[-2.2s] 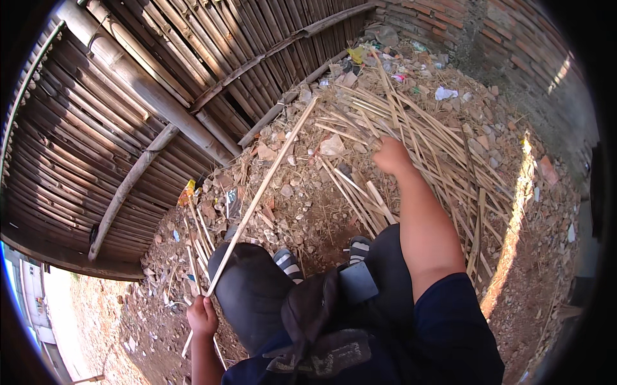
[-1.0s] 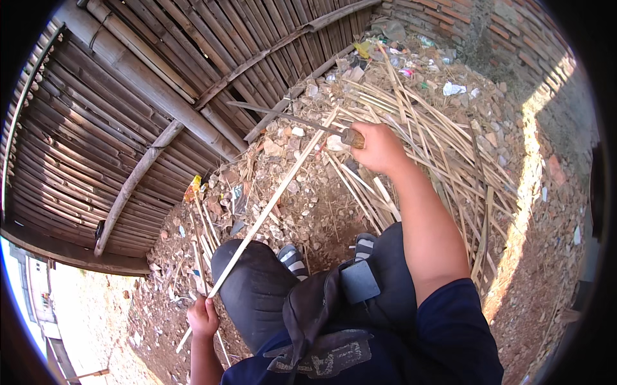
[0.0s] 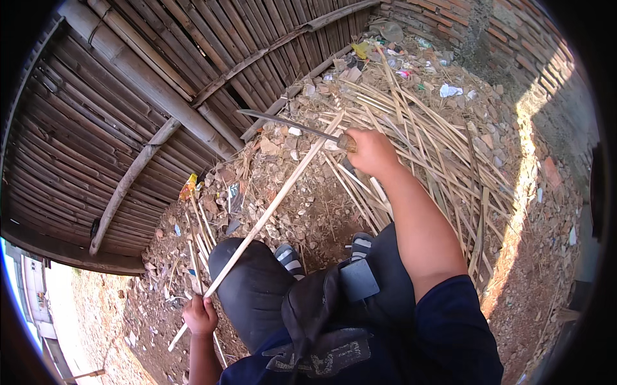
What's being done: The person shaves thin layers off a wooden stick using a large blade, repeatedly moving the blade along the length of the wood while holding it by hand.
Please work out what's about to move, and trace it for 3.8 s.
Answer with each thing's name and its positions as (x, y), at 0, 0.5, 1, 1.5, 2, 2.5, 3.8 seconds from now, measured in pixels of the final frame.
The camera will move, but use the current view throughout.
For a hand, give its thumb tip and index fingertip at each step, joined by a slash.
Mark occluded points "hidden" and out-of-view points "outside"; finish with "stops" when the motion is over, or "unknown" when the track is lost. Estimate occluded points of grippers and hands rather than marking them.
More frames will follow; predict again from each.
machete with wooden handle: (303, 127) (347, 99) (308, 118) (301, 129) (303, 134) (382, 85) (280, 175)
left hand: (206, 298)/(203, 305) (206, 305)/(205, 311) (208, 300)/(205, 307) (208, 300)/(205, 307) (206, 300)/(204, 305) (212, 300)/(210, 307) (223, 298)/(216, 309)
right hand: (356, 155)/(350, 140) (372, 144)/(377, 131) (359, 148)/(356, 130) (353, 153)/(348, 135) (353, 156)/(350, 145) (381, 132)/(384, 128) (339, 179)/(324, 164)

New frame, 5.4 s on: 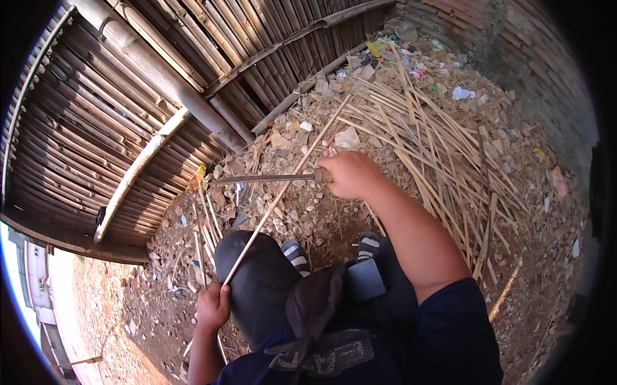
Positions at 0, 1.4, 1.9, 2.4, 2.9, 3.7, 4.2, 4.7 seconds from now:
machete with wooden handle: (277, 178) (282, 152) (286, 146) (293, 145) (288, 160) (274, 168) (288, 155) (280, 171)

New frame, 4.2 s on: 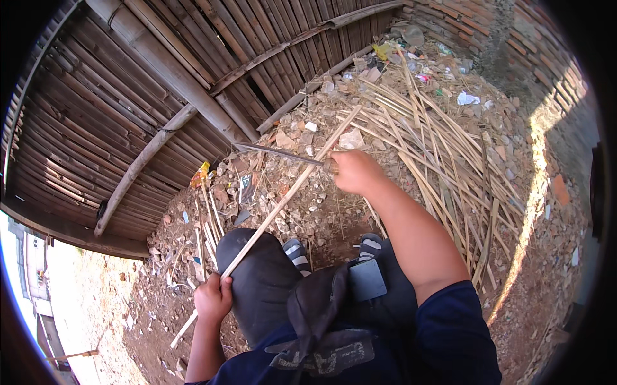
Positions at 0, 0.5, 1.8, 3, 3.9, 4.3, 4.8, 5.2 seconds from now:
machete with wooden handle: (291, 156) (282, 172) (302, 154) (302, 146) (296, 146) (298, 150) (304, 148) (270, 177)
right hand: (341, 178)/(336, 168) (336, 185)/(330, 176) (345, 176)/(340, 165) (346, 173)/(342, 162) (339, 174)/(336, 161) (344, 173)/(337, 158) (341, 174)/(336, 161) (329, 186)/(320, 173)

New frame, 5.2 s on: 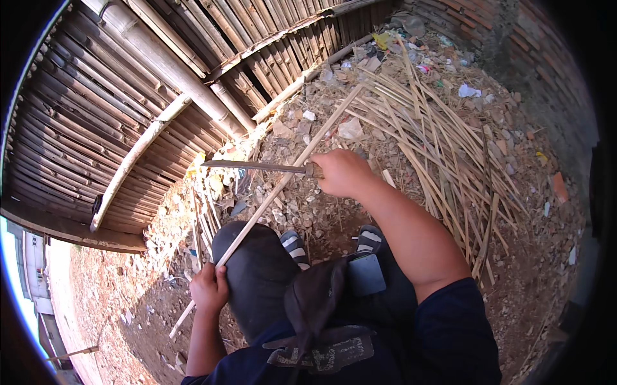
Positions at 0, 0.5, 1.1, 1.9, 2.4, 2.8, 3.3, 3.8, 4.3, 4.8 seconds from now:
machete with wooden handle: (268, 167) (277, 152) (281, 146) (296, 145) (290, 150) (298, 144) (305, 141) (289, 154) (271, 170) (270, 166)
right hand: (330, 176)/(320, 163) (333, 172)/(327, 160) (337, 170)/(329, 155) (343, 168)/(335, 156) (341, 171)/(336, 162) (341, 167)/(336, 159) (344, 169)/(339, 160) (339, 174)/(332, 164) (330, 182)/(321, 171) (331, 180)/(323, 171)

